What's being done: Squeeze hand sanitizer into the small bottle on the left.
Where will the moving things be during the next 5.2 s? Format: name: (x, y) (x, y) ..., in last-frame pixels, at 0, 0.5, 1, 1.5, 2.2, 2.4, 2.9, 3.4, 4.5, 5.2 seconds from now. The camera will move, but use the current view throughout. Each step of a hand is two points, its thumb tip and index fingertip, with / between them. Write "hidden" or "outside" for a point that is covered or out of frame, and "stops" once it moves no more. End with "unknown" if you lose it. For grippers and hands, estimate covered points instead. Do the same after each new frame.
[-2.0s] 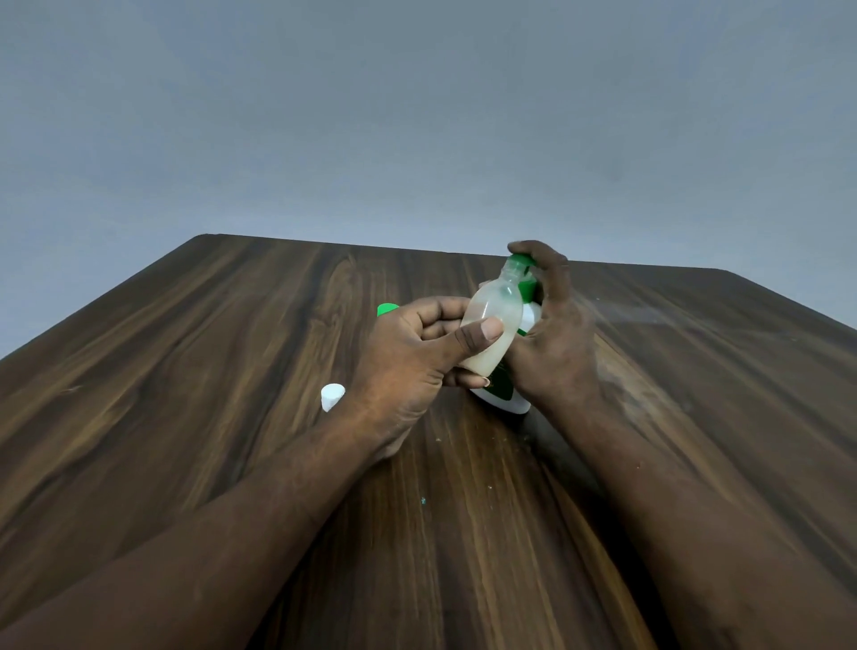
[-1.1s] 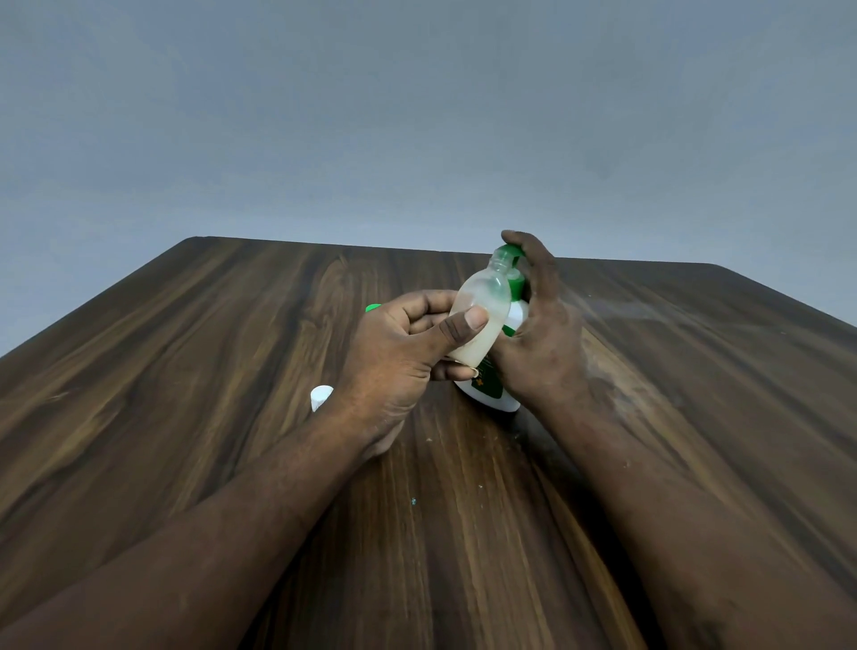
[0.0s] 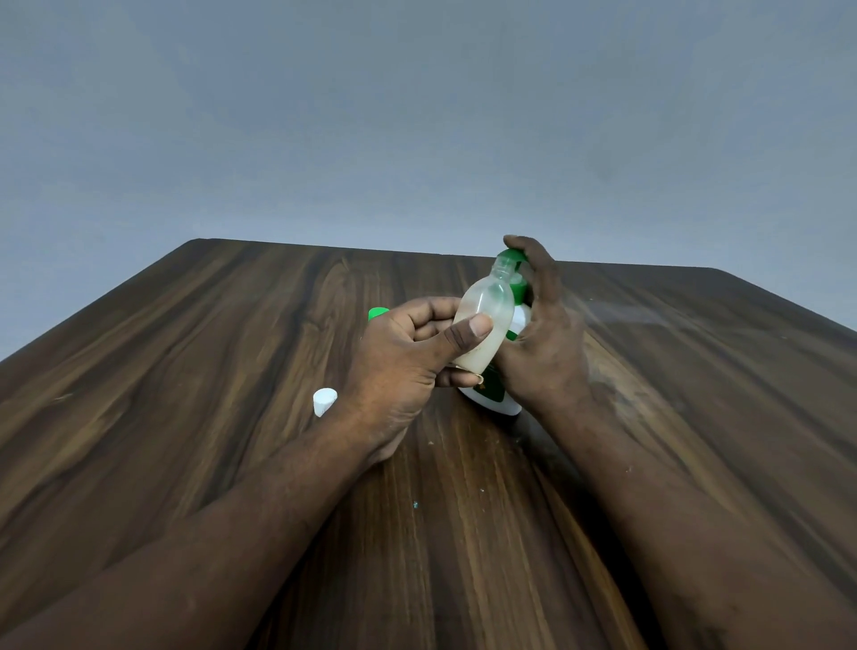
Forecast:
right hand: (476, 320)/(510, 243) (474, 317)/(507, 243) (475, 318)/(509, 244) (474, 320)/(508, 243) (471, 317)/(516, 231) (473, 318)/(514, 234) (471, 314)/(517, 228) (471, 318)/(512, 236) (473, 318)/(511, 242) (475, 318)/(521, 224)

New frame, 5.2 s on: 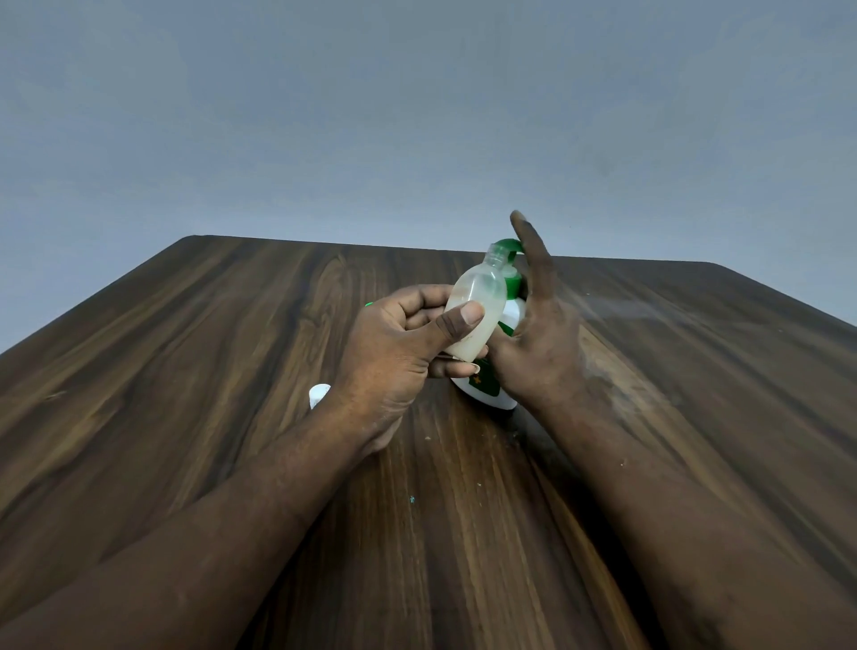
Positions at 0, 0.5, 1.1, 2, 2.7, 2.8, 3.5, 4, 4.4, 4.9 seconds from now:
right hand: (472, 313)/(517, 218) (469, 315)/(510, 229) (472, 315)/(511, 227) (472, 314)/(507, 233) (473, 321)/(501, 243) (471, 317)/(505, 231) (470, 318)/(511, 222) (470, 319)/(510, 225) (472, 319)/(501, 239) (478, 320)/(501, 243)

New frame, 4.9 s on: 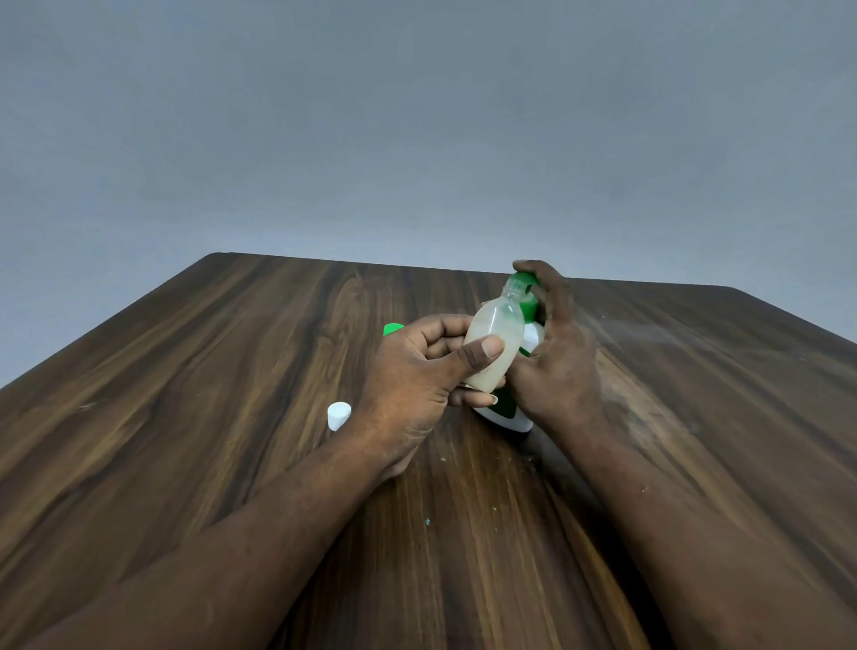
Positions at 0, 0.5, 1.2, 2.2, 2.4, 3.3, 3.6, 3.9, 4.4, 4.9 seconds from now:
right hand: (494, 341)/(517, 267) (491, 339)/(517, 272) (489, 338)/(524, 257) (492, 340)/(521, 264) (487, 338)/(527, 251) (491, 340)/(519, 267) (487, 338)/(525, 254) (490, 339)/(522, 262) stops

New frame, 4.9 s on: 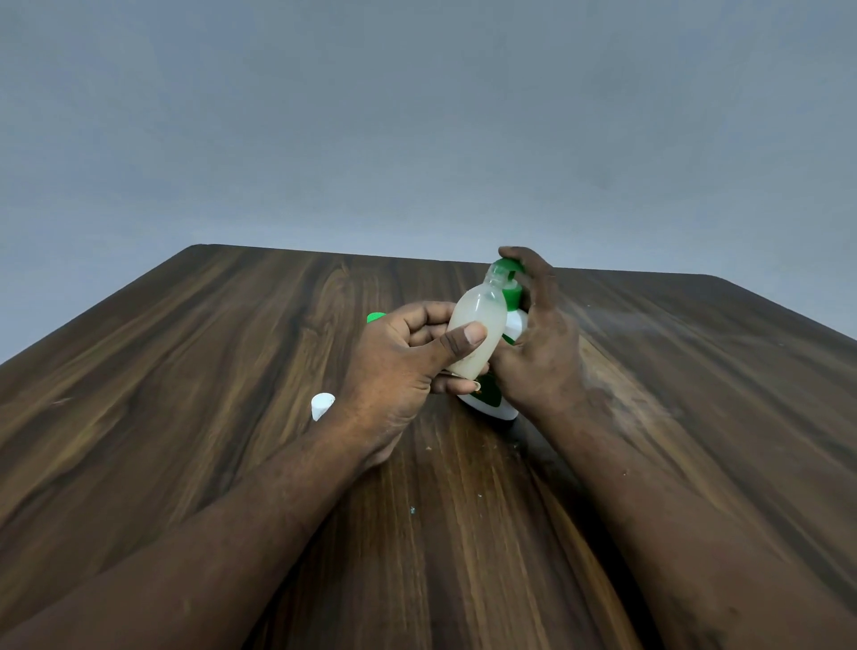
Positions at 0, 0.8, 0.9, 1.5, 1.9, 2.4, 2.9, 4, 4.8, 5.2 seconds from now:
left hand: (476, 327)/(471, 316) (475, 324)/(472, 312) (475, 324)/(471, 312) (475, 324)/(471, 313) (475, 329)/(470, 317) (486, 317)/(484, 317) (474, 306)/(481, 309) (470, 311)/(476, 308) stops

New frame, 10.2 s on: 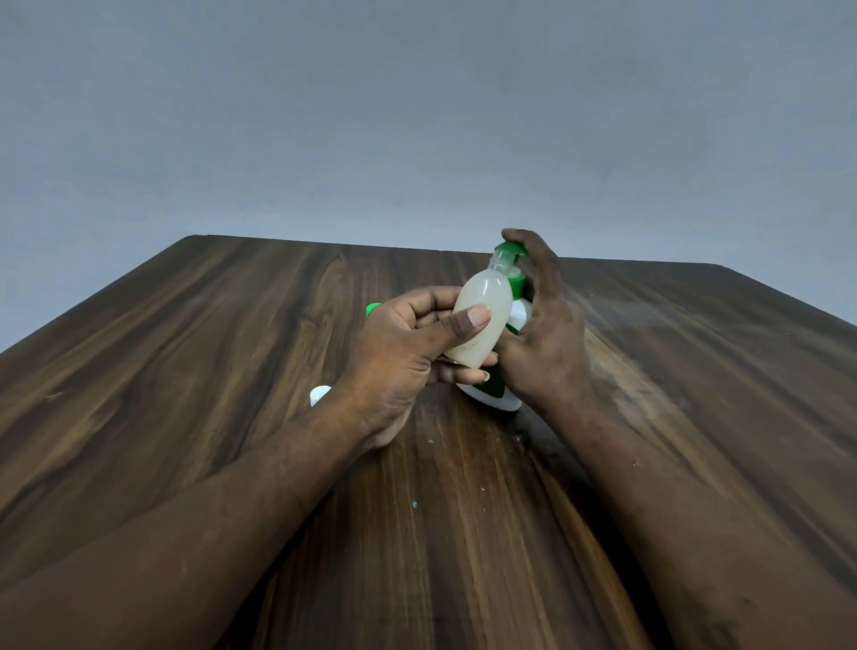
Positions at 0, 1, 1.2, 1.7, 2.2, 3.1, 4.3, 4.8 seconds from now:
small clear oval bottle: (481, 312) (481, 315) (481, 314) (480, 313) (479, 314) (477, 314) (422, 353) (304, 363)
left hand: (480, 311)/(481, 303) (481, 312)/(484, 305) (481, 312)/(483, 304) (481, 311)/(484, 303) (481, 311)/(481, 302) (480, 319)/(471, 299) (431, 361)/(411, 327) (322, 373)/(300, 339)
right hand: (479, 317)/(508, 237) (478, 320)/(511, 237) (480, 318)/(511, 238) (476, 319)/(510, 235) (479, 319)/(506, 244) (469, 324)/(519, 223) (487, 313)/(551, 213) (498, 319)/(525, 299)

